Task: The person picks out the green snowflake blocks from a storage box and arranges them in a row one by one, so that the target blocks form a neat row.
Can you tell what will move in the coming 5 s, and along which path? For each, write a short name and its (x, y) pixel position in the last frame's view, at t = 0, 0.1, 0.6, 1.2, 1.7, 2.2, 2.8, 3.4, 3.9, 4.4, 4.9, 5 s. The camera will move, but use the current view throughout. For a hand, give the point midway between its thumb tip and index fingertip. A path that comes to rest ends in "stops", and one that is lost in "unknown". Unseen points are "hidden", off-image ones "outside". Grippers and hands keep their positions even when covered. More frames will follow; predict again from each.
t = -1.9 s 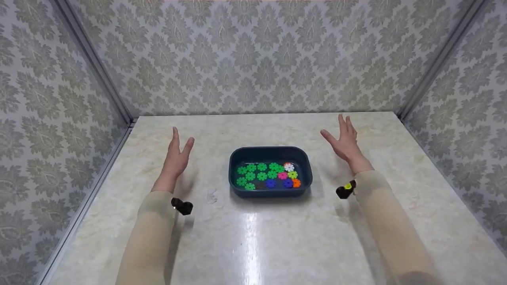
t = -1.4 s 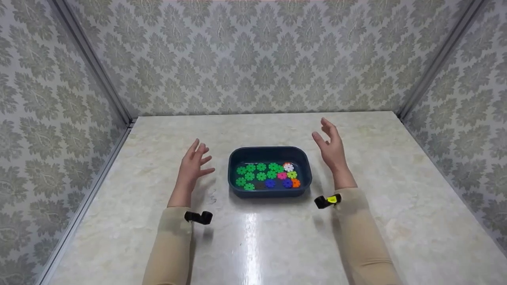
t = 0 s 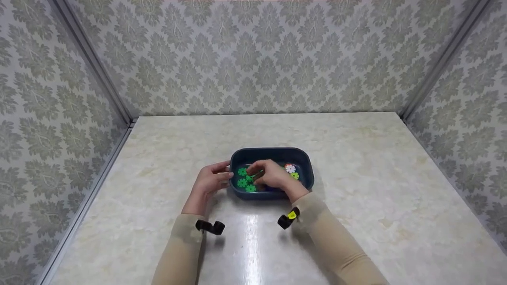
green snowflake block: (250, 188) (250, 188) (249, 188) (251, 187) (267, 174) (295, 153) (314, 158) (314, 163) stops
right hand: (247, 177) (246, 179) (244, 186) (248, 184) (261, 171) (291, 151) (311, 157) (311, 160) (314, 160) (316, 150) (303, 143) (299, 143)

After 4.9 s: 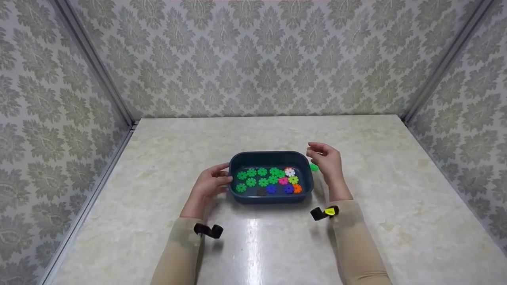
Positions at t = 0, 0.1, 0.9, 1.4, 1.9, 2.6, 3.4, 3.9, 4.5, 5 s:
green snowflake block: (280, 173) (280, 173) (280, 173) (279, 177) (279, 180) (280, 168) (306, 155) (322, 156) (325, 165) (324, 166)
right hand: (303, 146) (299, 146) (274, 165) (274, 175) (274, 178) (275, 167) (302, 152) (319, 154) (322, 163) (322, 164)

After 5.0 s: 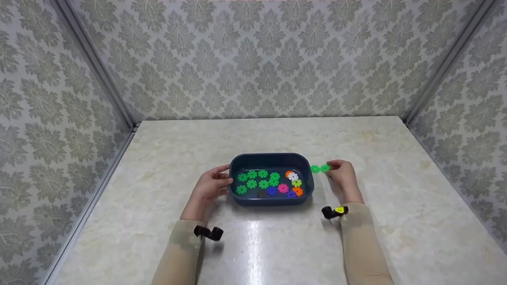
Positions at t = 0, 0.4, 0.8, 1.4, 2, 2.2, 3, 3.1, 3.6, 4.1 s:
right hand: (323, 166) (323, 166) (323, 161) (303, 153) (274, 159) (271, 164) (269, 175) stops

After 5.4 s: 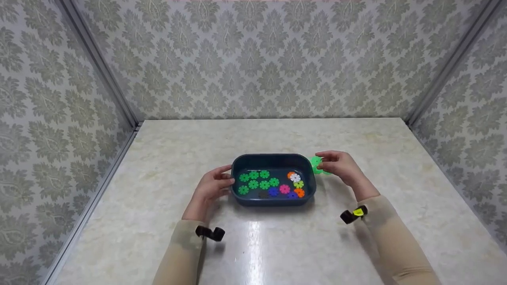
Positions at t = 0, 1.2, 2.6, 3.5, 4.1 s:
green snowflake block: (316, 162) (336, 170) stops
right hand: (312, 158) (333, 167) (311, 158) (274, 169) (269, 179)

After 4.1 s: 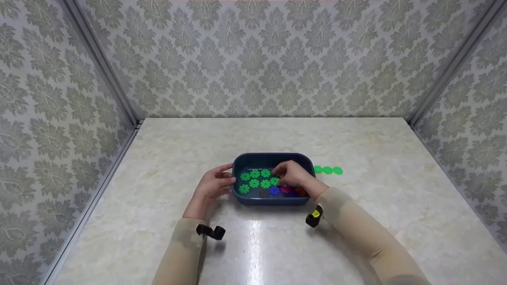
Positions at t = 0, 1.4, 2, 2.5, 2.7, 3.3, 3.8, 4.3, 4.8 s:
green snowflake block: (275, 181) (277, 177) (294, 166) (316, 161) (326, 161) (346, 165) (349, 168) stops
right hand: (270, 178) (273, 175) (290, 165) (311, 160) (321, 159) (341, 162) (344, 166) stops

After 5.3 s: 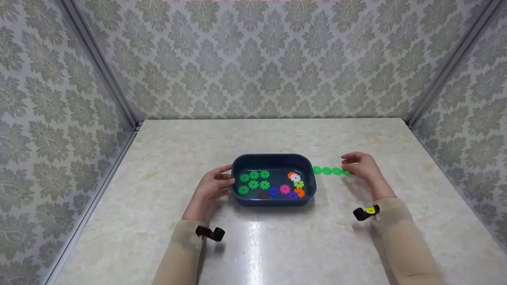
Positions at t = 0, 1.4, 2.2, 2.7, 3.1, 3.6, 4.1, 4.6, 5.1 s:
green snowflake block: (265, 184) (265, 184) (265, 184) (265, 185) (265, 185) (269, 182) (281, 174) (304, 167) (325, 163)
right hand: (336, 160) (281, 164) (261, 179) (259, 183) (260, 184) (265, 179) (278, 171) (299, 164) (321, 159)

